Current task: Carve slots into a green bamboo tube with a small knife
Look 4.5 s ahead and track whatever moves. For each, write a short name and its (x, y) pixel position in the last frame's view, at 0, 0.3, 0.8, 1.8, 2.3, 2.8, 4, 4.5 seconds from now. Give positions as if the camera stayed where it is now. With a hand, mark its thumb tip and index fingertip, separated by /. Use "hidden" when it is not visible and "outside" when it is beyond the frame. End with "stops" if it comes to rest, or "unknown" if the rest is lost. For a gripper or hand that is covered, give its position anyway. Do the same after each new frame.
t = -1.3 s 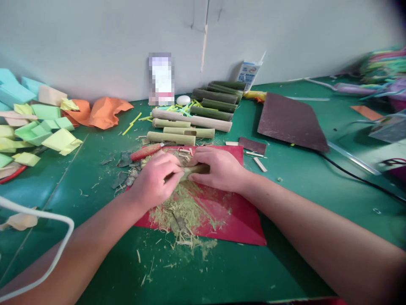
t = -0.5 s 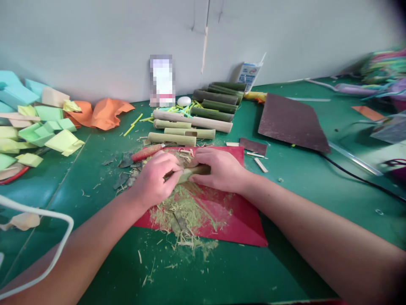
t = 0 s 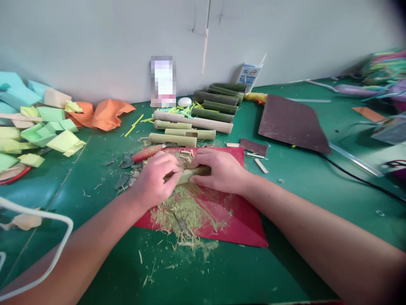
left hand: (183, 174)/(184, 177) (170, 163)/(174, 162) (172, 166)/(177, 163) (173, 166)/(178, 164) (173, 166)/(178, 164) (168, 164)/(170, 157) (171, 162)/(173, 156) (175, 166)/(175, 159)
right hand: (193, 178)/(193, 172) (194, 182)/(190, 172) (206, 174)/(202, 166) (203, 183)/(205, 174) (203, 178)/(206, 171) (211, 172)/(208, 165) (194, 178)/(202, 183) (195, 187)/(199, 181)

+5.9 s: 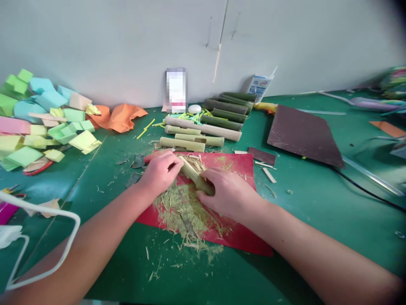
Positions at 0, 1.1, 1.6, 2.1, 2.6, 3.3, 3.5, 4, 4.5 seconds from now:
left hand: (188, 168)/(187, 175) (191, 172)/(191, 177) (190, 172)/(190, 178) (187, 168)/(184, 175) (190, 175)/(189, 180) (187, 169)/(184, 176) (188, 170)/(188, 176) (181, 162)/(182, 164) (188, 171)/(189, 175)

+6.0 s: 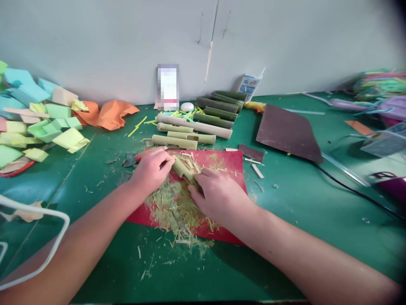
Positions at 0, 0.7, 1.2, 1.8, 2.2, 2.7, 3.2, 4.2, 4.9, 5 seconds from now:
left hand: (179, 168)/(177, 175) (172, 161)/(174, 163) (175, 164)/(176, 168) (179, 166)/(178, 171) (177, 165)/(175, 170) (176, 164)/(174, 170) (176, 164)/(175, 170) (165, 158)/(166, 161) (177, 167)/(175, 173) (178, 170)/(178, 174)
right hand: (194, 186)/(199, 191) (193, 190)/(196, 182) (192, 189)/(197, 190) stops

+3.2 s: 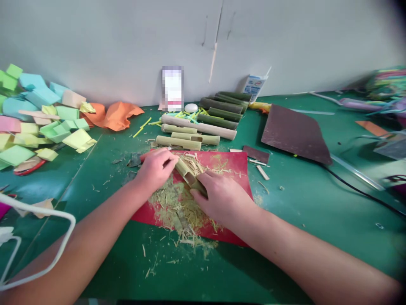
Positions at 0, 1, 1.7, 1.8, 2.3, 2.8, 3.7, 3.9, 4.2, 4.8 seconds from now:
left hand: (180, 164)/(178, 170) (169, 158)/(169, 161) (181, 167)/(178, 173) (182, 170)/(181, 174) (181, 168)/(181, 172) (180, 166)/(178, 173) (183, 171)/(184, 174) (182, 169)/(182, 173) (182, 169)/(180, 176) (183, 172)/(183, 176)

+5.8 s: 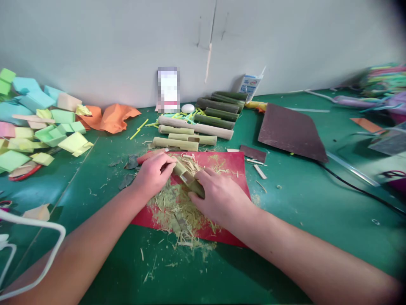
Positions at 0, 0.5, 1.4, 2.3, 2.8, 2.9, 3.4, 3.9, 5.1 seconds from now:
left hand: (174, 162)/(176, 164) (180, 169)/(180, 174) (173, 160)/(173, 162) (174, 164)/(174, 159) (175, 163)/(177, 161) (176, 165)/(176, 161) (172, 161)/(174, 162) (174, 163)/(178, 162) (179, 167)/(181, 168)

